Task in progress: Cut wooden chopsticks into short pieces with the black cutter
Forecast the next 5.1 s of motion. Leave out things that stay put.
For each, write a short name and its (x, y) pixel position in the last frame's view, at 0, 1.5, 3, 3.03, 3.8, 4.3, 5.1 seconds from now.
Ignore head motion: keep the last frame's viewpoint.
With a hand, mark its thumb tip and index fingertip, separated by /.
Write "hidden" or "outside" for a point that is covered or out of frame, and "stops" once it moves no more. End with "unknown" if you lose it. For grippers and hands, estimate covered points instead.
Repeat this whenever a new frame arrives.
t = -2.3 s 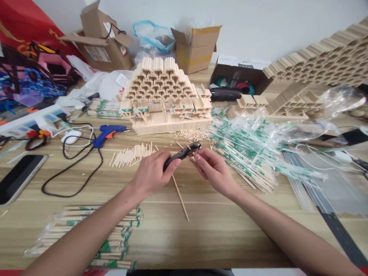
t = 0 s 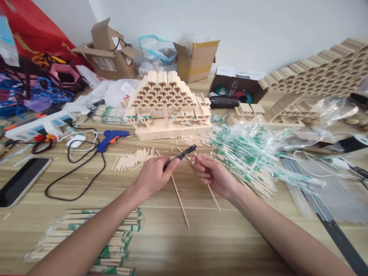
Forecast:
black cutter: (181, 156) (131, 130) (144, 135) (144, 134) (182, 156) stops
bare wooden chopstick: (204, 184) (172, 151) (176, 155) (177, 155) (181, 140) stops
left hand: (177, 160)/(167, 172) (150, 138)/(146, 142) (157, 142)/(156, 149) (156, 142)/(155, 149) (173, 163)/(175, 153) (178, 166)/(177, 158) (167, 168)/(175, 161)
right hand: (196, 156)/(193, 161) (199, 165)/(194, 160) (191, 167)/(189, 161) (191, 166)/(189, 160) (194, 161)/(193, 158) stops

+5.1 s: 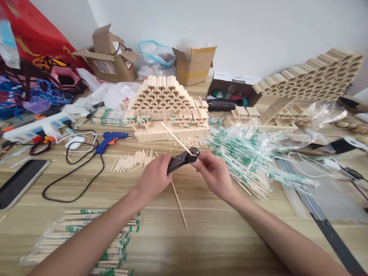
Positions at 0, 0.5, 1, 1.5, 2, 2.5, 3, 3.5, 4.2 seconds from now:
black cutter: (183, 159) (183, 160) (174, 151) (179, 157) (181, 160) (181, 160) (181, 160) (180, 157) (162, 147)
bare wooden chopstick: (179, 141) (180, 141) (173, 140) (184, 145) (182, 139) (181, 140) (181, 138) (179, 146) (176, 155)
short chopstick piece: hidden hidden hidden hidden hidden hidden hidden (190, 160) (185, 175)
left hand: (166, 169)/(173, 162) (166, 170)/(173, 163) (162, 160)/(167, 151) (177, 163)/(168, 165) (179, 165)/(169, 168) (178, 166)/(168, 167) (178, 165)/(168, 167) (177, 162)/(166, 167) (157, 146)/(162, 163)
right hand: (193, 162)/(196, 164) (193, 163)/(196, 165) (198, 163)/(198, 163) (198, 163)/(193, 159) (193, 162)/(193, 166) (193, 162)/(193, 170) (192, 162)/(195, 173) (189, 163)/(188, 163) (197, 171)/(193, 166)

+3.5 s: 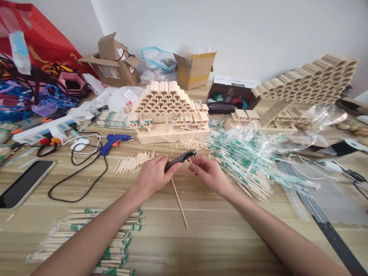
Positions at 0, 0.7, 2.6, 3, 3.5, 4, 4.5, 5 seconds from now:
black cutter: (181, 159) (164, 149) (169, 149) (170, 149) stops
bare wooden chopstick: (181, 149) (179, 162) stops
short chopstick piece: (190, 161) (186, 176) stops
bundle of wrapped chopsticks: (241, 166) (241, 166) (331, 136) (245, 197) (256, 219) (258, 228) stops
left hand: (178, 163)/(167, 169) (159, 148)/(163, 164) (163, 153)/(165, 166) (164, 154)/(166, 166) (165, 155)/(166, 167) stops
right hand: (190, 165)/(189, 165) (197, 172)/(193, 168) (279, 140)/(287, 152) (242, 199)/(234, 189) (263, 224)/(236, 213) (233, 245)/(235, 206) (249, 239)/(234, 228) (255, 161)/(249, 150)

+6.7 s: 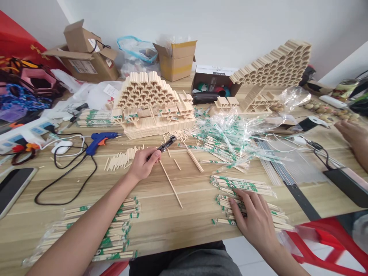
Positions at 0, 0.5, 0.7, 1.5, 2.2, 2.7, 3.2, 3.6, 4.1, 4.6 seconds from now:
bundle of wrapped chopsticks: (246, 202) (246, 200) (248, 199) (248, 199) (241, 194) stops
right hand: (231, 199)/(233, 191) (232, 200)/(231, 197) (239, 198)/(235, 194) (237, 199)/(230, 187) (244, 194)/(259, 176) (260, 194)/(275, 183) (227, 209)/(243, 188) (241, 206)/(241, 187) (241, 194)/(235, 190) (237, 193)/(232, 189)

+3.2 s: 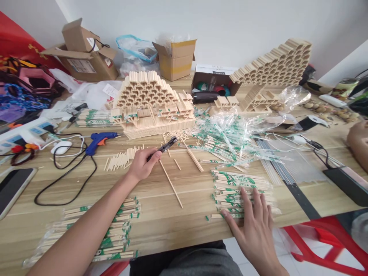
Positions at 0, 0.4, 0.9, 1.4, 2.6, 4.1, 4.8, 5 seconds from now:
left hand: (160, 152)/(159, 161) (160, 152)/(159, 161) (160, 153)/(159, 161) (160, 152)/(159, 161) (160, 152)/(158, 161) (157, 149)/(157, 157) (160, 153)/(159, 151) (160, 152)/(160, 148)
right hand: (227, 209)/(243, 188) (241, 206)/(241, 186) (241, 194)/(235, 190) (237, 192)/(232, 189) (224, 193)/(225, 170) (191, 140)/(189, 138) (189, 144)/(186, 143) (187, 145)/(184, 144)

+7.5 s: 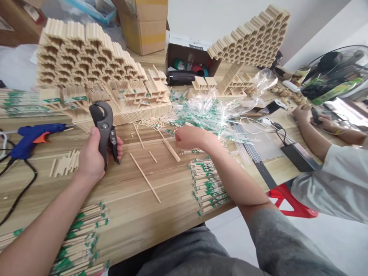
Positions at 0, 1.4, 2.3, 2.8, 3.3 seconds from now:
black cutter: (105, 132) (129, 136) (127, 135) stops
bundle of wrapped chopsticks: (210, 185) (210, 185) (210, 185) (216, 185) (218, 184)
left hand: (91, 129)/(117, 148) (129, 143)/(120, 135) (128, 142)/(120, 136) stops
right hand: (184, 143)/(182, 146) (163, 127)/(163, 129) (210, 179)/(193, 158) (235, 189)/(215, 164) (227, 183)/(215, 176)

